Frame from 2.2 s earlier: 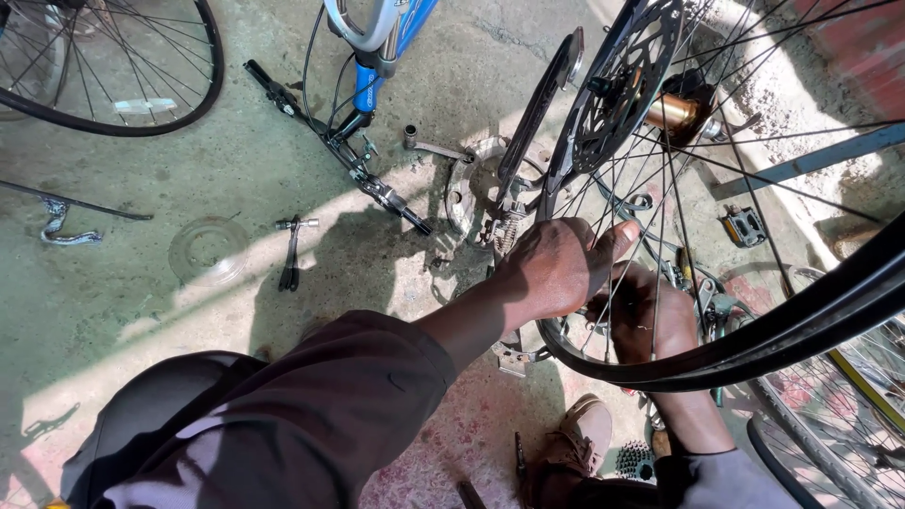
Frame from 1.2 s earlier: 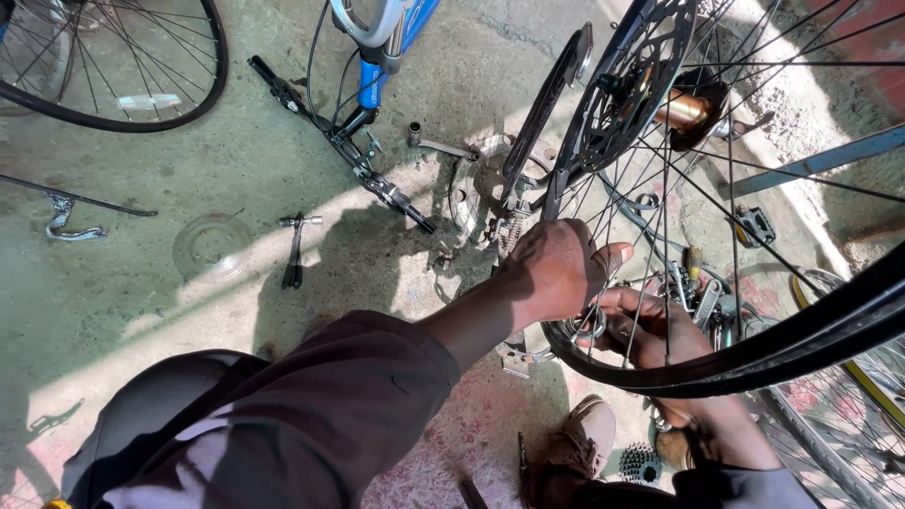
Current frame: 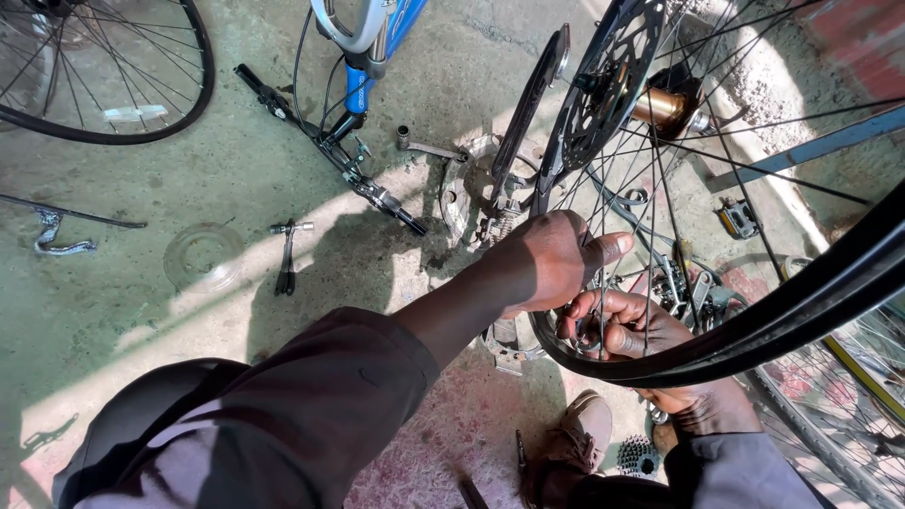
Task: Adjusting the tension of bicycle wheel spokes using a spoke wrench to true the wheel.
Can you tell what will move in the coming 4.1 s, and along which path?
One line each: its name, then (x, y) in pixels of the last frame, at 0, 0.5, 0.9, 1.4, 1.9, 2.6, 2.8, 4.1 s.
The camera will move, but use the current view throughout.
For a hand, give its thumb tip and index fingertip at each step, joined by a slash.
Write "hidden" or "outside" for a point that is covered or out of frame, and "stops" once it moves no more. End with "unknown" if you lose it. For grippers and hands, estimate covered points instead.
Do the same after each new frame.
black bicycle wheel with gold hub: (659, 107) (655, 103) (660, 99) (661, 96) (652, 92) (674, 92) (662, 90) (658, 95)
small round metal spoke wrench: (585, 332) (569, 325) (566, 318) (639, 282) hidden hidden hidden hidden
left hand: (631, 241)/(585, 264) (615, 243)/(573, 266) (603, 242)/(577, 251) (594, 229)/(576, 258) (561, 178)/(558, 215) (575, 152)/(599, 210) (607, 194)/(583, 205) (554, 158)/(576, 205)
right hand: (606, 327)/(572, 311) (572, 317)/(571, 315) (560, 312)/(571, 311) (645, 276)/(636, 253) (670, 267)/(681, 254) (666, 273)/(673, 262) (666, 272)/(670, 273) (654, 262)/(658, 245)

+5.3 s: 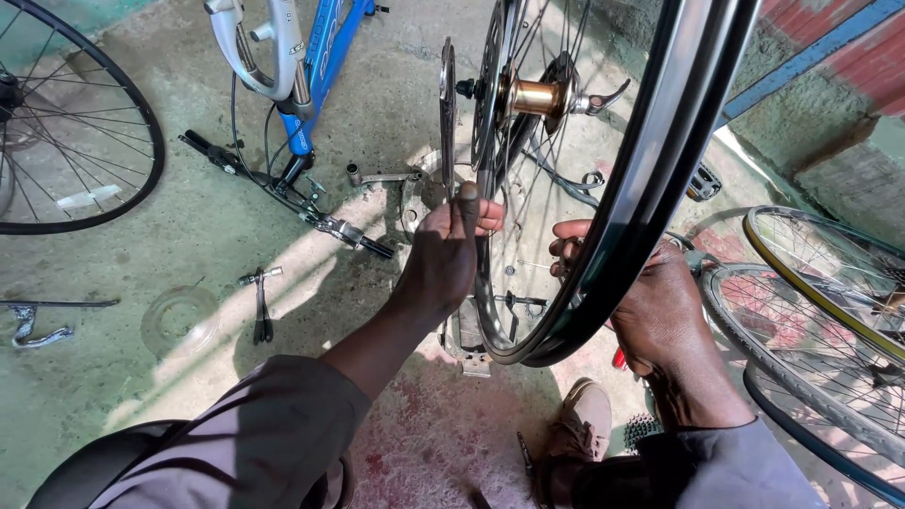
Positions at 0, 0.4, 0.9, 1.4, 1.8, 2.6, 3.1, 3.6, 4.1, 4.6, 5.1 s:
small round metal spoke wrench: (564, 256) (563, 256) (564, 255) (557, 255) (517, 294) (514, 310) (510, 318) stops
left hand: (471, 185)/(510, 219) (480, 195)/(491, 225) (479, 192)/(503, 229) (494, 249)/(501, 252) (496, 256)/(499, 268) (490, 278)/(499, 274) (488, 276)/(501, 282) (495, 276)/(506, 280) (498, 280)/(506, 281) (501, 279)/(506, 278) (497, 277)/(500, 276)
right hand: (560, 249)/(562, 225) (556, 251)/(560, 226) (559, 251)/(562, 230) (565, 254)/(561, 232) (537, 289)/(520, 271) (517, 298)/(515, 286) (509, 302)/(509, 289) (506, 319)/(515, 294) (503, 311)/(511, 293) (507, 315)/(512, 293) (506, 305)/(510, 290)

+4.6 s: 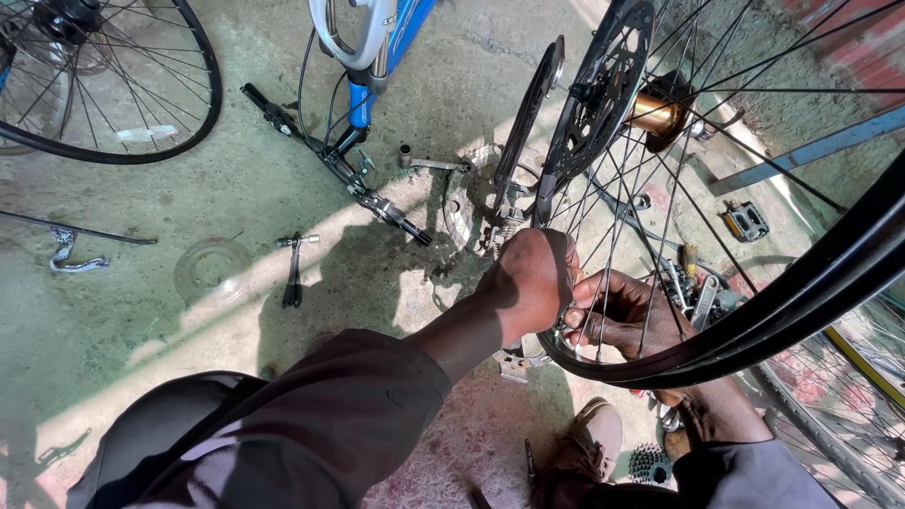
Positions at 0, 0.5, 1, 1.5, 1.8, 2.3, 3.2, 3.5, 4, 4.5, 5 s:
black bicycle wheel with gold hub: (653, 113) (653, 109) (657, 109) (656, 107) (658, 110) (647, 104) (658, 105) (677, 107) (663, 105) (680, 106) (683, 110)
small round metal spoke wrench: (567, 325) (565, 324) (565, 314) (569, 311) (580, 298) (630, 282) (661, 273) (661, 276) hidden hidden hidden
left hand: (573, 283)/(581, 283) (571, 280)/(575, 280) (570, 272)/(569, 279) (572, 268)/(576, 277) (568, 267)/(577, 273) (569, 264)/(568, 270) (570, 207)/(570, 236) (586, 178)/(607, 228) (587, 201)/(584, 239) (581, 175)/(606, 195) (618, 176)/(640, 228)
right hand: (567, 320)/(573, 299) (567, 310)/(571, 295) (564, 302)/(578, 303) (549, 310)/(572, 315) (604, 297)/(589, 299) (634, 270)/(640, 262) (661, 258)/(670, 243) stops

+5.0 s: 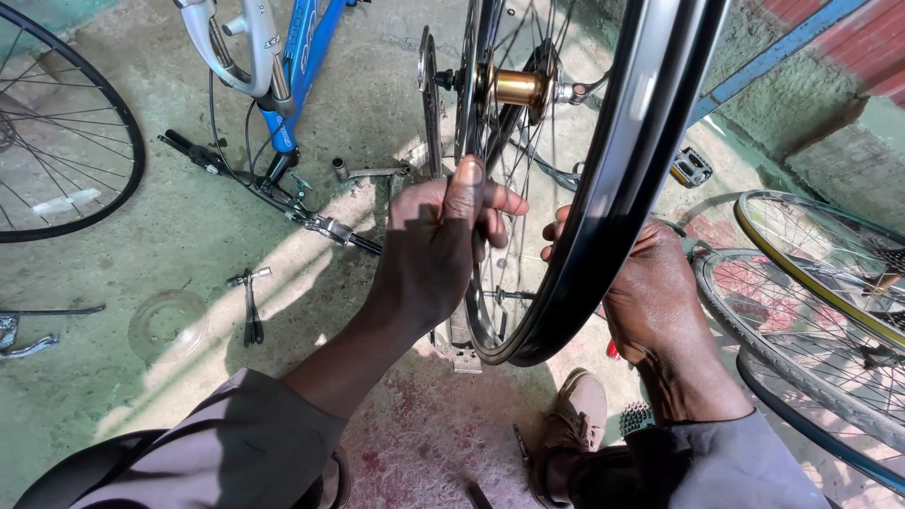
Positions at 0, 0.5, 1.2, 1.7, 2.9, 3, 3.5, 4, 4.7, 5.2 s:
left hand: (468, 165)/(517, 208) (463, 186)/(480, 175) (439, 155)/(478, 169) (468, 197)/(491, 188) (429, 280)/(411, 281) (431, 280)/(413, 281) (425, 281)/(413, 288) (424, 302)/(406, 291) (465, 217)/(470, 224) (462, 178)/(480, 214)
right hand: (561, 234)/(563, 219) (571, 243)/(567, 220) (566, 234)/(562, 219) (562, 232)/(553, 219) (560, 228)/(558, 229) (562, 228)/(559, 231) (577, 234)/(567, 248) (549, 243)/(563, 234) (564, 234)/(564, 233) (577, 211)/(586, 202)

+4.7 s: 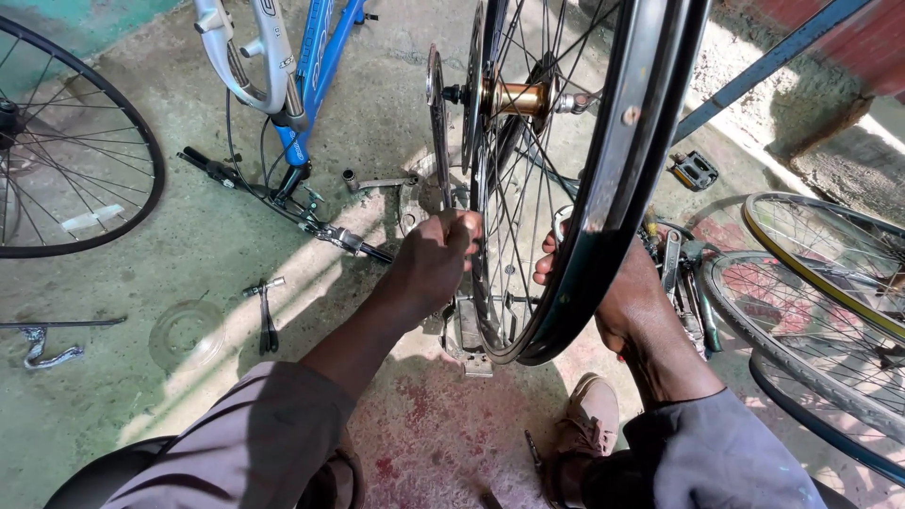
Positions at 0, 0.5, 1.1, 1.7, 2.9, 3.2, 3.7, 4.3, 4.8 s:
small round metal spoke wrench: (561, 223) hidden hidden hidden hidden hidden (555, 241) (508, 283) (502, 293)
left hand: (467, 222)/(473, 229) (463, 185)/(482, 219) (459, 188)/(472, 211) (478, 189)/(498, 220) (475, 214)/(480, 246) (466, 207)/(492, 230) (485, 240)/(472, 221) (495, 252)/(491, 247) (493, 253)/(493, 248)
right hand: (563, 237)/(562, 236) (572, 213)/(581, 204) (590, 213)/(588, 226) (596, 210)/(595, 205) (591, 207)/(572, 198) (584, 216)/(567, 201) (558, 250)/(551, 213) (515, 279)/(512, 267) (507, 287)/(507, 272)

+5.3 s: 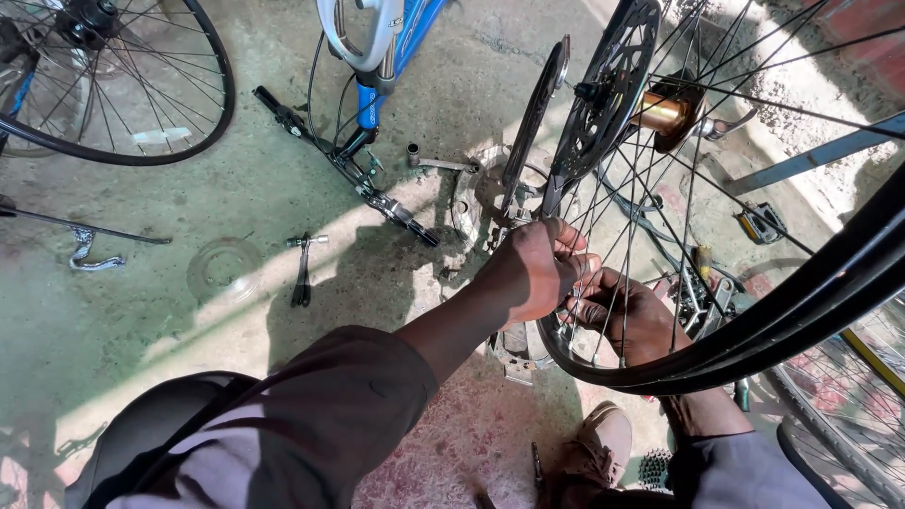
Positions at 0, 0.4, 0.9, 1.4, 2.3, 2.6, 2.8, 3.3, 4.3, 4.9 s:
small round metal spoke wrench: (571, 301) (568, 309) (573, 314) (599, 301) (609, 274) (573, 310) (569, 309) (573, 313) (561, 320) (561, 318)
left hand: (586, 264)/(579, 257) (584, 255)/(579, 240) (602, 261)/(585, 259) (601, 261)/(583, 256) (589, 260)/(570, 251) (581, 249)/(563, 262) (588, 251)/(561, 264) (589, 254)/(559, 259) (580, 272)/(555, 258) (595, 257)/(566, 271)
right hand: (568, 303)/(573, 285) (562, 307)/(573, 293) (543, 304)/(567, 304) (600, 289)/(599, 286) (630, 263)/(620, 256) (577, 297)/(578, 285) (571, 297)/(571, 287) (579, 297)/(576, 288) (560, 306)/(570, 317) (563, 304)/(574, 332)

